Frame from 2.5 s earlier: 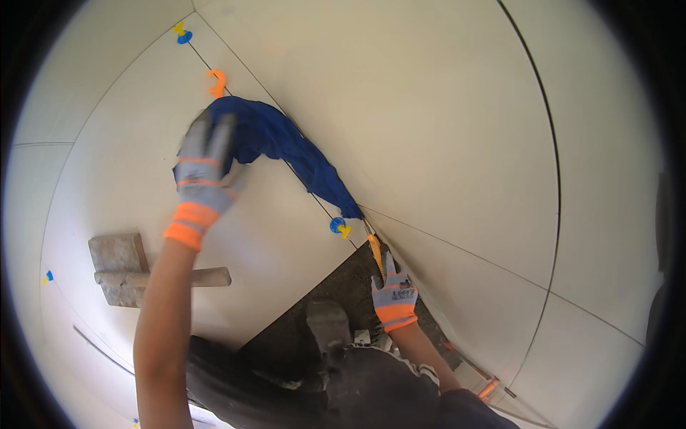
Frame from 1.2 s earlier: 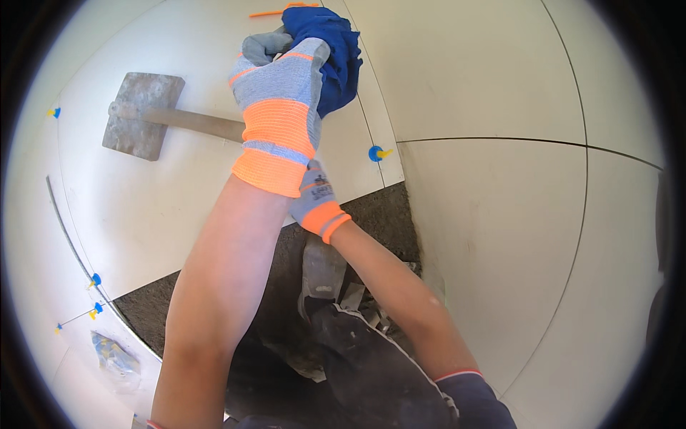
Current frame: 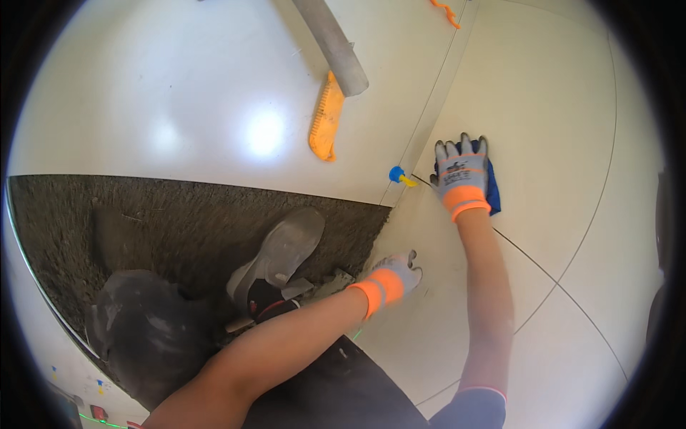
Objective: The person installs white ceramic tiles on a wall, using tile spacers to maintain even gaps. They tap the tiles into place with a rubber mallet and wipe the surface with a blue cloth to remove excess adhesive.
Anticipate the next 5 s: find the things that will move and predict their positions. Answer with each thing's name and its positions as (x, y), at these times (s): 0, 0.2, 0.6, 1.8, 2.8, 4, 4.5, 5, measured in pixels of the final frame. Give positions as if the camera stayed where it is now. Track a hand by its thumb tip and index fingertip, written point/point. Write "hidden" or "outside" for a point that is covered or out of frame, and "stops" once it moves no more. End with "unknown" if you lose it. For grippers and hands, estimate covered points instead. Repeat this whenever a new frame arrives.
blue cloth: (485, 184) (474, 190) (460, 198) (357, 258) (302, 318) (314, 329) (333, 341) (333, 340)
orange utility knife: (326, 116) (326, 116) (326, 116) (326, 116) (394, 203) (455, 246) (432, 193) (426, 175)
left hand: (411, 276)/(409, 264) (406, 262)/(401, 252) (395, 265)/(386, 253) (373, 220)/(375, 215) (328, 288)/(337, 256) (344, 312)/(349, 274) (357, 331)/(366, 291) (355, 331)/(366, 290)
right hand: (440, 174)/(442, 144) (437, 185)/(436, 150) (427, 198)/(431, 173) (404, 238)/(408, 212) (387, 204)/(389, 200) (424, 255)/(451, 251) (425, 205)/(437, 195) (430, 177)/(442, 174)

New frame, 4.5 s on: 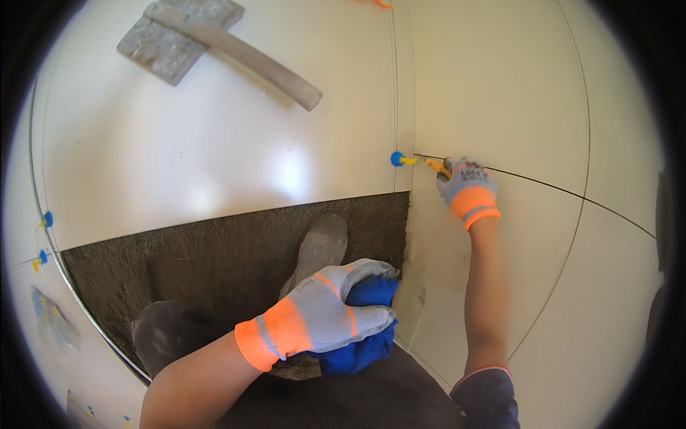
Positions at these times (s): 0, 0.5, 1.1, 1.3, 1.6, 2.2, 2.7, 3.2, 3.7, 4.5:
blue cloth: (362, 330) (358, 327) (344, 303) (312, 252) (343, 185) (421, 125) (421, 123) (419, 142) (421, 145) (482, 173)
orange utility knife: (438, 167) (426, 153) (357, 162) (308, 127) (300, 126) stops
left hand: (381, 315)/(388, 276) (376, 313)/(384, 274) (362, 281)/(370, 243) (301, 195)/(314, 172) (321, 128)/(341, 131) (350, 175)/(329, 154) (320, 180)/(308, 160) (336, 198)/(312, 168) (337, 195)/(313, 162) (344, 216)/(342, 190)
right hand: (438, 182)/(449, 169) (434, 154)/(446, 147) (350, 181)/(373, 161) (293, 153)/(315, 139) (371, 188)/(385, 148) (424, 125)/(416, 106) (423, 156)/(415, 148) (420, 165)/(411, 138) (415, 176)/(408, 131) (445, 188)/(447, 170)

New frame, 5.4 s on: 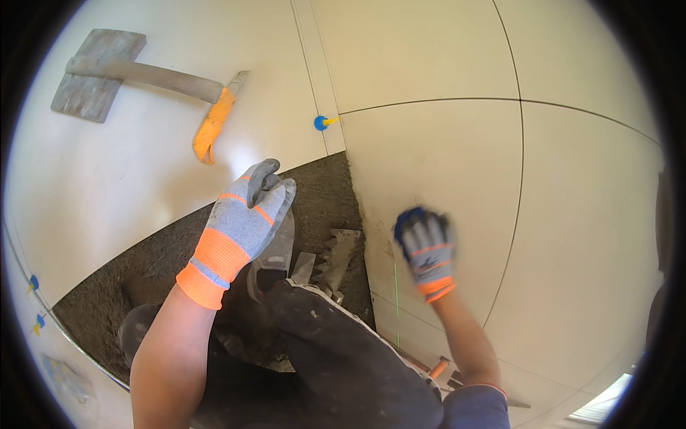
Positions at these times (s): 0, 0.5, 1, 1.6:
blue cloth: (416, 225) (387, 222) (370, 182) (432, 177)
left hand: (286, 184)/(275, 167) (268, 178)/(258, 165) (225, 171)/(221, 160) (202, 171)/(199, 164)
right hand: (409, 238)/(407, 216) (389, 232)/(385, 213) (360, 195)/(356, 174) (425, 200)/(426, 180)

